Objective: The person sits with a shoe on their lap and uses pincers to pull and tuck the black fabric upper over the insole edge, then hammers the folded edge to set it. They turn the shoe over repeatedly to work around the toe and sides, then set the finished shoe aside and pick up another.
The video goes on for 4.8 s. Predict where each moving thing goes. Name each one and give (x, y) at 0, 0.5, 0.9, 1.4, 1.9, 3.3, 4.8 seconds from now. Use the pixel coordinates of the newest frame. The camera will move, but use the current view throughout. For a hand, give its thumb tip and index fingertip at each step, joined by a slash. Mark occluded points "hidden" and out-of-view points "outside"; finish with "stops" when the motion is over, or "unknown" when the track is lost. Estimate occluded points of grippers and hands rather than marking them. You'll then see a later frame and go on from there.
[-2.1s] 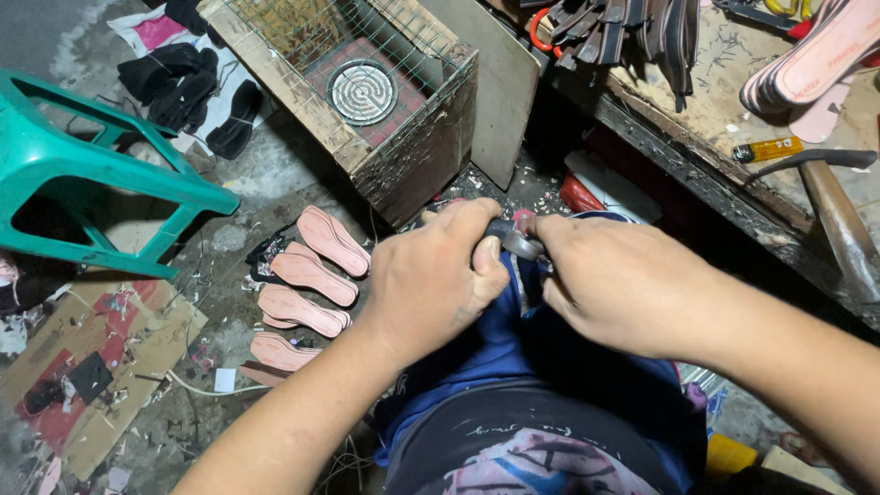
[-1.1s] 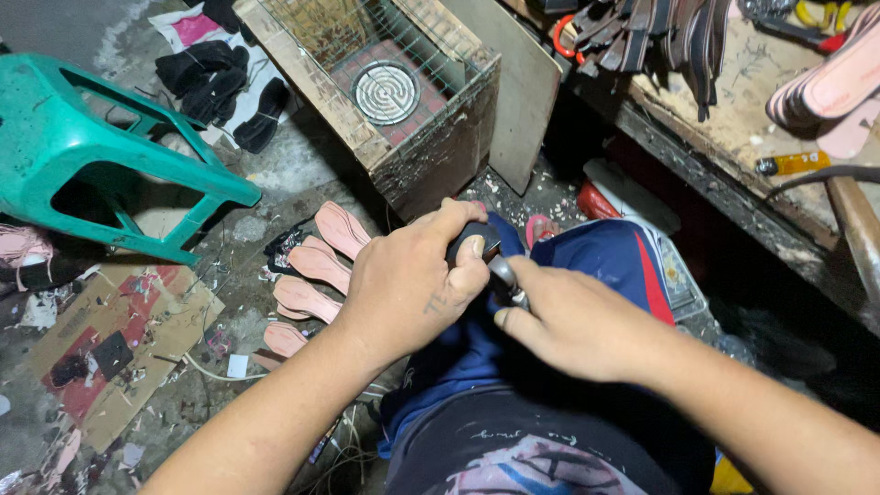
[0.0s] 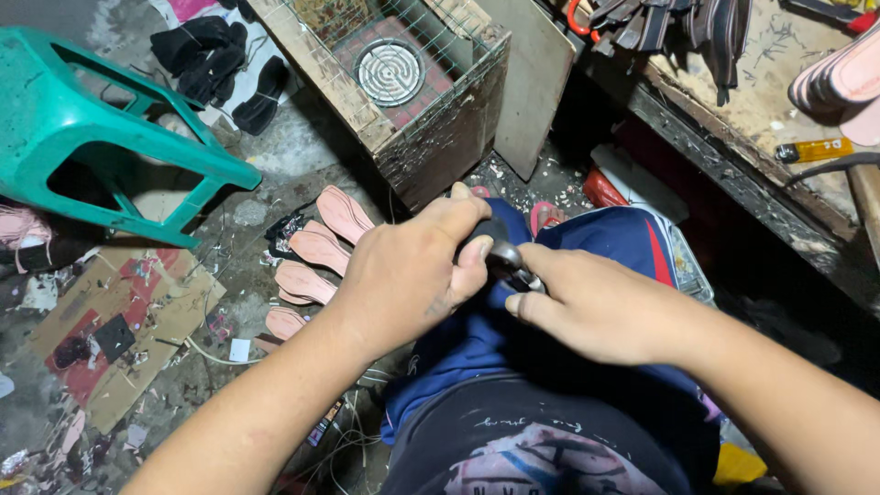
black shoe on wooden last: (483, 234) (474, 228) (491, 231) (478, 228) (512, 248) (528, 260) (533, 255)
gray-handled metal pincers: (523, 276) (489, 277) (523, 279) (511, 295) (521, 319) (511, 290) (523, 326)
left hand: (485, 248)/(482, 211) (468, 237)/(459, 201) (490, 250)/(478, 217) (473, 237)/(461, 210) (478, 244)/(476, 225) (492, 268)/(489, 248) (501, 251)/(493, 237)
right hand: (511, 307)/(519, 286) (501, 311)/(504, 282) (518, 310)/(513, 289) (492, 322)/(492, 320) (503, 326)/(484, 298) (508, 313)/(522, 314) (498, 311)/(494, 321)

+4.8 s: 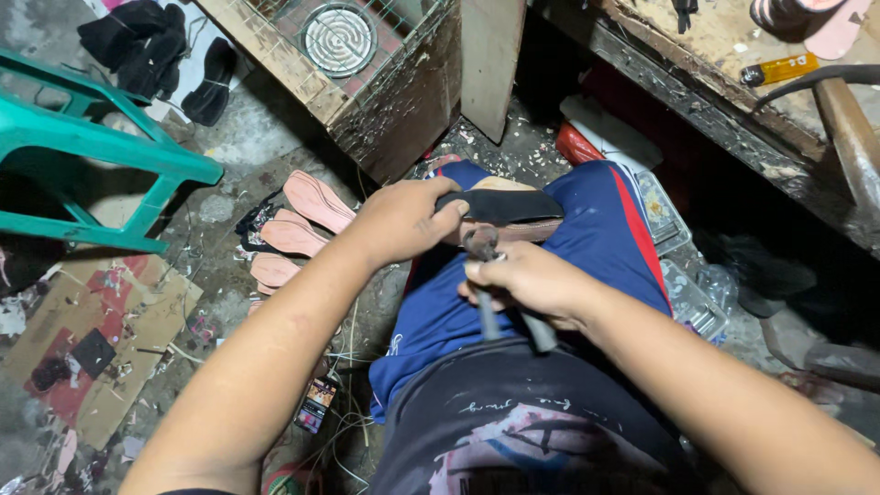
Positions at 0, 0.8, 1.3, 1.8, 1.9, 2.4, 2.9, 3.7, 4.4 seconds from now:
black shoe on wooden last: (499, 210) (495, 207) (498, 208) (503, 212) (505, 212) (486, 234) (485, 225) (461, 222) (451, 224)
gray-handled metal pincers: (499, 286) (479, 250) (489, 253) (647, 150) (692, 107) (718, 32) stops
wooden-handled cobbler hammer: (847, 127) (847, 127) (847, 127) (847, 127) (847, 127) (826, 120) (813, 116) (459, 192) (457, 202)
left hand: (464, 210)/(457, 196) (463, 222)/(452, 205) (464, 230)/(456, 206) (480, 233)/(448, 225) (480, 238)/(447, 226) (442, 214)/(426, 224) (440, 212)/(437, 175) (452, 222)/(450, 190) (440, 225)/(440, 184)
right hand: (469, 273)/(468, 284) (489, 266)/(493, 250) (481, 270)/(504, 268) (630, 182)/(665, 150) (674, 139)/(702, 105) (751, 65)/(784, 25) (785, 149)/(824, 137) (497, 240)/(523, 224) (490, 246)/(523, 223)

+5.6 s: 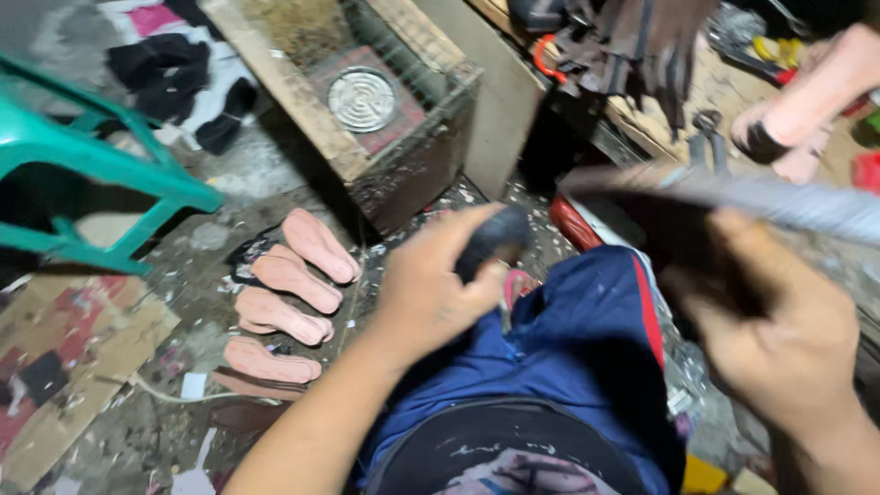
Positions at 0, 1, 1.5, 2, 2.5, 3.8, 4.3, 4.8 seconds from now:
black shoe on wooden last: (492, 245) (475, 236) (510, 317) (498, 316) (492, 270) (524, 262) (586, 304) (581, 292)
gray-handled metal pincers: (707, 143) (707, 143) (707, 143) (707, 143) (713, 150) (573, 348) (645, 392) (635, 326)
wooden-handled cobbler hammer: (729, 227) (846, 272) stops
left hand: (502, 267)/(499, 207) (432, 229)/(427, 197) (502, 348)/(487, 250) (494, 310)/(477, 228) (507, 325)/(476, 199) (525, 313)/(530, 198) (581, 334)/(606, 249) (582, 328)/(608, 238)
right hand: (677, 275)/(720, 211) (569, 295)/(565, 246) (534, 316)/(528, 240) (541, 297)/(532, 255) (648, 197)/(675, 163) (603, 406)/(561, 333) (660, 431)/(630, 361) (617, 340)/(649, 286)

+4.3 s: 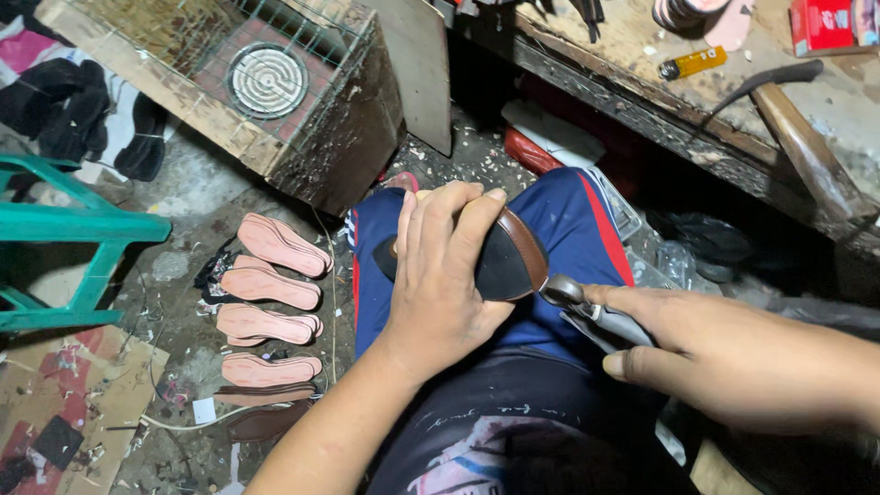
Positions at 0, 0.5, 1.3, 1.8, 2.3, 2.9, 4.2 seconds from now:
black shoe on wooden last: (498, 257) (487, 247) (444, 193) (440, 135) (433, 163) (403, 185) (460, 234)
gray-handled metal pincers: (601, 319) (576, 266) (517, 313) (544, 226) (546, 271) (487, 126) (548, 265)
left hand: (508, 286)/(497, 194) (504, 280)/(491, 183) (437, 249)/(483, 151) (464, 218)/(463, 105) (417, 203)/(439, 126) (446, 231)/(390, 119) (484, 268)/(443, 172)
right hand: (604, 364)/(572, 296) (534, 288)/(551, 223) (493, 270)/(471, 242) (478, 204)/(487, 169) (477, 242)/(458, 216) (440, 175)/(456, 131) (543, 302)/(551, 282)

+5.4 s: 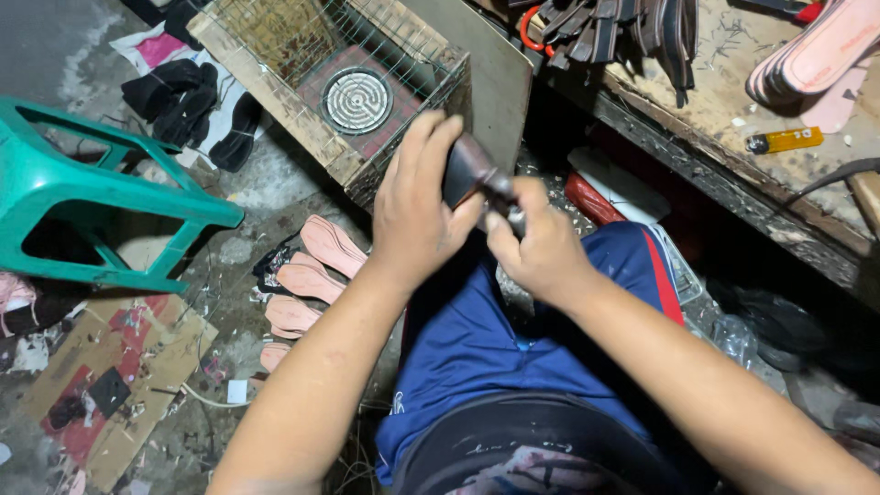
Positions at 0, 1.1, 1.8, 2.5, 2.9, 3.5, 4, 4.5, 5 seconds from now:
black shoe on wooden last: (465, 170) (547, 264) (598, 316) (615, 319) (589, 283) (593, 227) (598, 267) (609, 267) (597, 269)
gray-handled metal pincers: (507, 205) (672, 276) (689, 382) (667, 399) (665, 336) (640, 289) (648, 354) (648, 339) (626, 350)
left hand: (471, 204)/(449, 129) (568, 276)/(520, 212) (592, 330)/(599, 274) (618, 340)/(623, 259) (582, 315)/(601, 224) (598, 265)/(627, 163) (611, 287)/(617, 238) (612, 276)/(622, 240) (613, 279)/(623, 235)
right hand: (492, 226)/(506, 203) (586, 275)/(623, 231) (643, 363)/(634, 337) (647, 421)/(640, 352) (640, 340)/(650, 306) (616, 305)/(610, 297) (627, 341)/(603, 324) (620, 334)/(595, 318) (621, 336)/(584, 316)

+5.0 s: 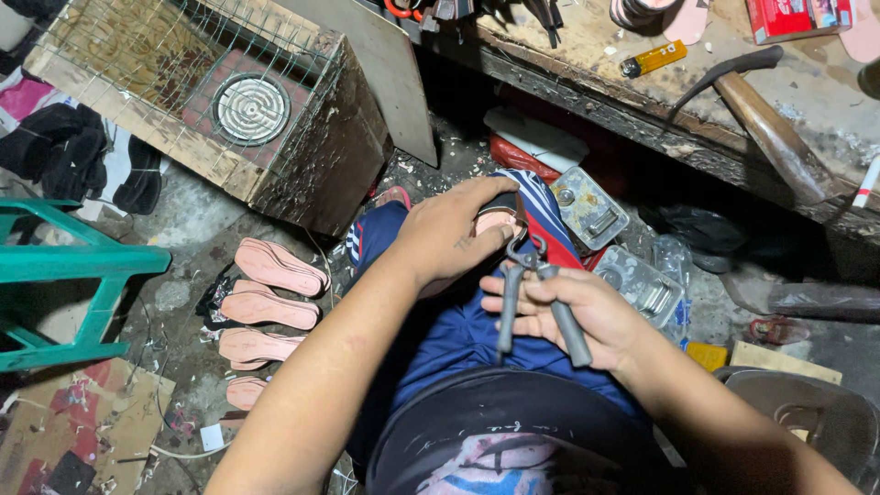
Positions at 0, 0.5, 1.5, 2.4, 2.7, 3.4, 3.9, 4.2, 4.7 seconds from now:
black shoe on wooden last: (495, 224) (502, 219) (490, 288) (477, 349) (496, 376) (428, 286) (420, 282) (382, 241) (429, 260)
gray-handled metal pincers: (536, 296) (553, 283) (570, 357) stops
left hand: (510, 230)/(512, 185) (514, 227)/(520, 185) (463, 303)/(490, 244) (469, 398)/(472, 316) (476, 420)/(484, 351) (412, 274)/(429, 234) (358, 246)/(396, 236) (336, 250)/(349, 258) (380, 274)/(343, 215)
right hand: (535, 283)/(503, 273) (556, 266)/(513, 264) (549, 306)/(541, 238) (520, 289)/(507, 297) (524, 315)/(528, 324) (444, 270)/(430, 200) (459, 245)/(452, 243) (441, 344)/(437, 237) (502, 260)/(464, 215)

